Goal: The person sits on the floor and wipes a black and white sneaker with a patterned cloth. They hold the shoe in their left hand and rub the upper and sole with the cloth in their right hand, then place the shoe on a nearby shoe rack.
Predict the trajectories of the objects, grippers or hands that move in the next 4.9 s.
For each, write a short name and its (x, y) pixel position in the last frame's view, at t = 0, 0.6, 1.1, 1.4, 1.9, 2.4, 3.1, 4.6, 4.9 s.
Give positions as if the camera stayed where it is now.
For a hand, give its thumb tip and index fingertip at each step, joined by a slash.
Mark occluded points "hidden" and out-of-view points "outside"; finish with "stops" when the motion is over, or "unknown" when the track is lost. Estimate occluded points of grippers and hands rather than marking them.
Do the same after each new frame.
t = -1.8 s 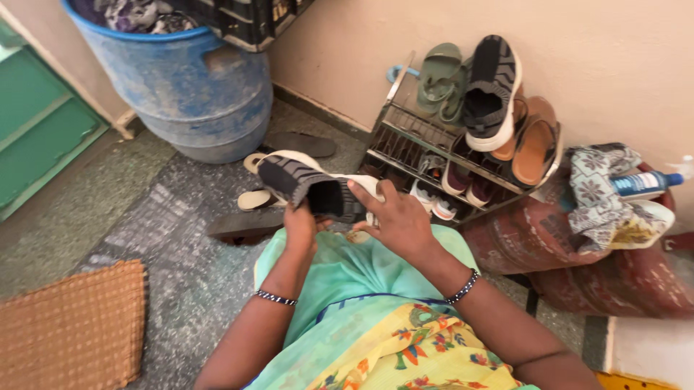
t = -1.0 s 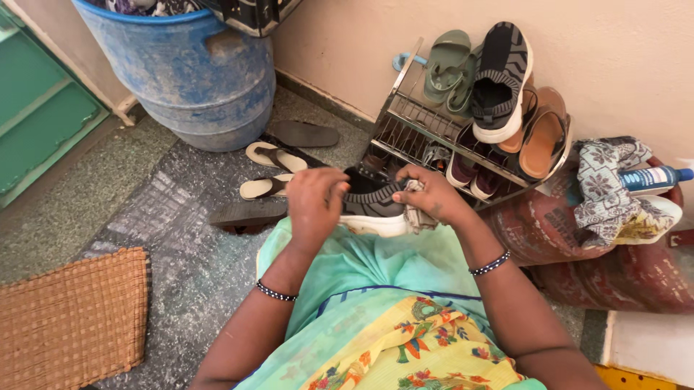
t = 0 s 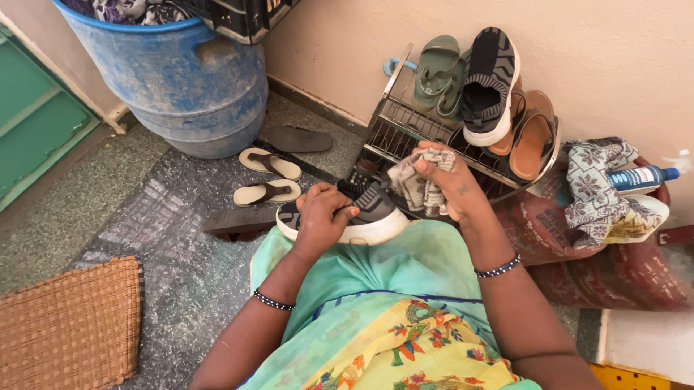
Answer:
black and grey sneaker with white sole: (343, 217) (339, 218) (338, 221) (338, 219) (331, 218) (332, 219) (332, 220) (319, 165) (331, 167)
small patterned wiping cloth: (420, 181) (376, 196) (391, 202) (396, 193) (415, 188) (393, 190) (413, 185) (369, 230) (407, 173)
left hand: (357, 211)/(350, 207) (349, 198)/(345, 195) (354, 198)/(351, 197) (353, 200)/(350, 201) (346, 197)/(344, 198) (347, 198)/(345, 201) (347, 198)/(347, 192) (327, 206)/(321, 195) (334, 209)/(330, 199)
right hand: (419, 165)/(418, 148) (378, 206)/(377, 178) (400, 199)/(391, 195) (402, 197)/(396, 183) (425, 189)/(417, 182) (404, 196)/(394, 191) (420, 188)/(411, 179) (369, 230)/(356, 216) (406, 184)/(418, 166)

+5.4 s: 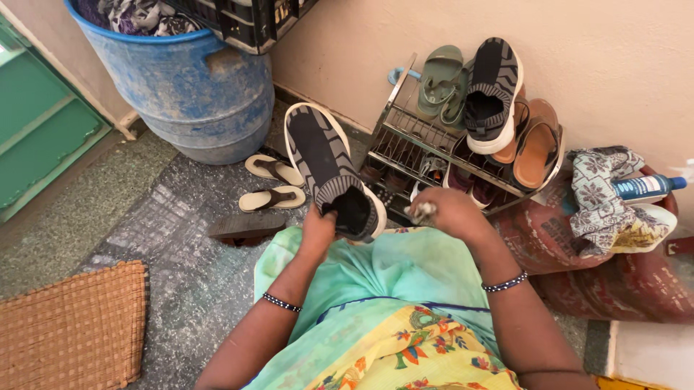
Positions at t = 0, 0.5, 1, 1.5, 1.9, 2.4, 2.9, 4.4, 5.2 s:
black and grey sneaker with white sole: (330, 169) (340, 170) (357, 173) (371, 174) (361, 173) (338, 175) (363, 187) (371, 205) (351, 207)
small patterned wiping cloth: (423, 211) (390, 259) (408, 264) (403, 271) (424, 188) (363, 202) (420, 157) (357, 208) (415, 175)
left hand: (335, 212)/(330, 202) (346, 220)/(329, 191) (354, 226)/(334, 199) (354, 225)/(342, 193) (346, 220)/(343, 198) (335, 210)/(342, 210) (333, 213)/(325, 190) (354, 220)/(345, 199) (329, 212)/(328, 190)
right hand: (419, 219)/(414, 211) (362, 269)/(366, 242) (377, 264)/(384, 250) (369, 271)/(376, 251) (430, 194)/(426, 162) (375, 234)/(350, 216) (433, 184)/(430, 147) (370, 226)/(352, 208) (420, 181)/(412, 170)

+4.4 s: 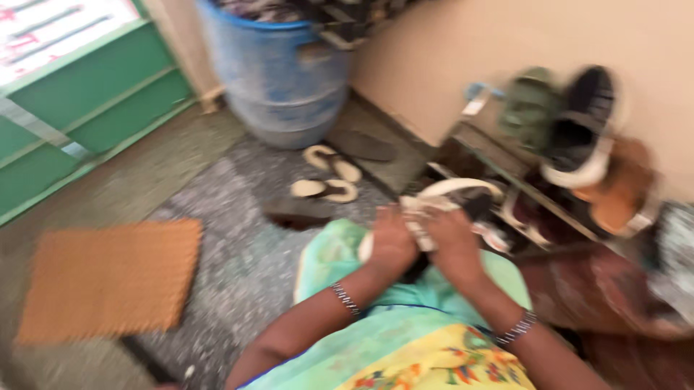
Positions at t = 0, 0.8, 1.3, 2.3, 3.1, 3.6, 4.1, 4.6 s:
black and grey sneaker with white sole: (434, 217) (427, 214) (397, 187) (472, 179) (474, 142) (483, 143) stops
black and grey sneaker with white sole: (583, 127) (583, 127) (583, 127) (583, 127) (583, 127) (583, 127) (544, 109) (530, 102)
small patterned wiping cloth: (423, 217) (488, 197) (448, 238) (455, 242) (459, 183) (482, 191) (563, 143) (506, 203)
left hand: (413, 228)/(408, 205) (391, 215)/(395, 193) (365, 202)/(363, 193) (377, 215)/(368, 202) (357, 217)/(355, 206) (344, 227)/(343, 214) (342, 217)/(340, 202) (378, 203)/(377, 184)
right hand: (432, 238)/(418, 216) (492, 204)/(486, 191) (436, 236)/(438, 210) (446, 221)/(462, 215) (451, 181)/(464, 176) (475, 183)/(495, 154) (535, 157)/(542, 145) (518, 182)/(517, 168)

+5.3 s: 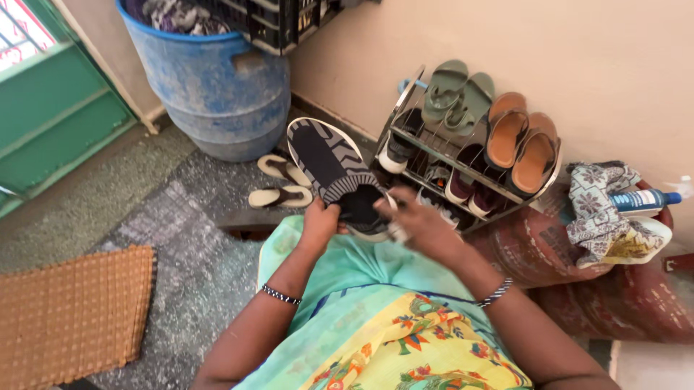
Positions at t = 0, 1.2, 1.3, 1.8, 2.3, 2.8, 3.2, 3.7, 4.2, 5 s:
black and grey sneaker with white sole: (338, 177) (386, 207) (388, 209) (391, 212) (393, 212) (395, 218) (405, 215) (392, 186) (374, 181) (368, 190)
small patterned wiping cloth: (395, 225) (397, 186) (430, 170) (382, 196) (373, 205) (378, 209) (471, 147) (365, 207) (391, 182) (385, 157)
left hand: (337, 206)/(338, 197) (358, 236)/(358, 228) (357, 238)/(358, 230) (363, 242)/(361, 234) (366, 241)/(365, 237) (366, 244)/(366, 239) (364, 236)/(373, 215) (359, 215)/(363, 201) (337, 207)/(347, 189) (334, 203)/(338, 189)
right hand: (410, 239)/(383, 208) (412, 207)/(397, 196) (439, 197)/(427, 172) (386, 226)/(373, 214) (384, 229)/(363, 215) (384, 234)/(366, 218) (471, 165)/(473, 134) (381, 232)/(358, 223) (397, 207)/(388, 187) (387, 184)/(375, 161)

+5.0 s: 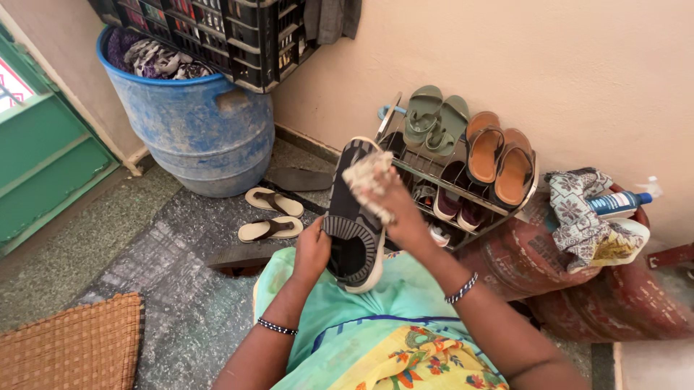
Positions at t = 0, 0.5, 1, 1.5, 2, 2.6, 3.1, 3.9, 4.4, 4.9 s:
black and grey sneaker with white sole: (357, 214) (332, 198) (320, 199) (315, 193) (328, 195) (341, 207) (344, 211) (356, 217) (338, 209) (329, 208)
small patterned wiping cloth: (370, 182) (383, 267) (335, 254) (378, 249) (363, 255) (391, 252) (410, 210) (426, 169) (341, 220) (386, 241)
left hand: (324, 230)/(327, 216) (306, 216)/(315, 218) (294, 219)/(300, 216) (300, 213)/(300, 208) (326, 212)/(309, 203) (319, 208)/(335, 208) (342, 224)/(336, 207) (357, 235)/(350, 215) (336, 227)/(330, 208) (330, 218)/(324, 207)
right hand: (375, 208)/(361, 186) (408, 265)/(385, 258) (370, 272)/(336, 262) (369, 264)/(357, 221) (375, 258)/(374, 234) (383, 247)/(385, 229) (394, 218)/(400, 197) (423, 184)/(434, 159) (370, 251)/(339, 224) (415, 256)/(392, 251)

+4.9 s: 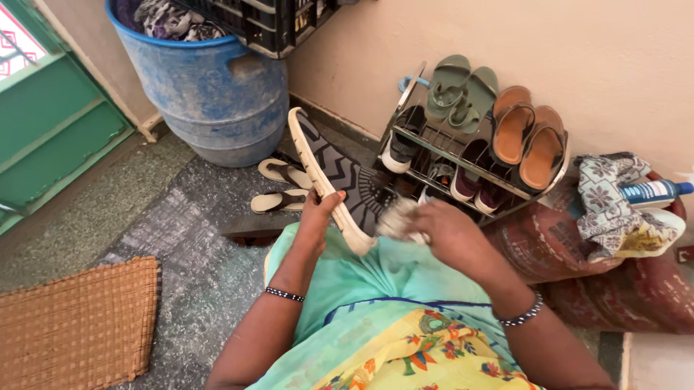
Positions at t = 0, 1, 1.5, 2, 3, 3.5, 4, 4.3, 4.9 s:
black and grey sneaker with white sole: (339, 184) (363, 196) (365, 199) (369, 208) (360, 193) (373, 204) (382, 217) stops
small patterned wiping cloth: (399, 221) (414, 189) (412, 211) (409, 216) (396, 215) (416, 167) (384, 171) (435, 130) (401, 160)
left hand: (341, 195)/(335, 183) (355, 210)/(356, 191) (352, 209)/(361, 191) (358, 216)/(366, 200) (350, 224)/(334, 192) (349, 226)/(348, 194) (352, 232)/(358, 206) (353, 233)/(361, 204) (355, 231)/(363, 204)
right hand: (429, 238)/(405, 232) (412, 202)/(417, 189) (399, 211)/(386, 188) (384, 223)/(394, 198) (392, 219)/(396, 204) (414, 186)/(423, 150) (395, 194)/(374, 183) (443, 170)/(445, 136) (411, 189)/(395, 171)

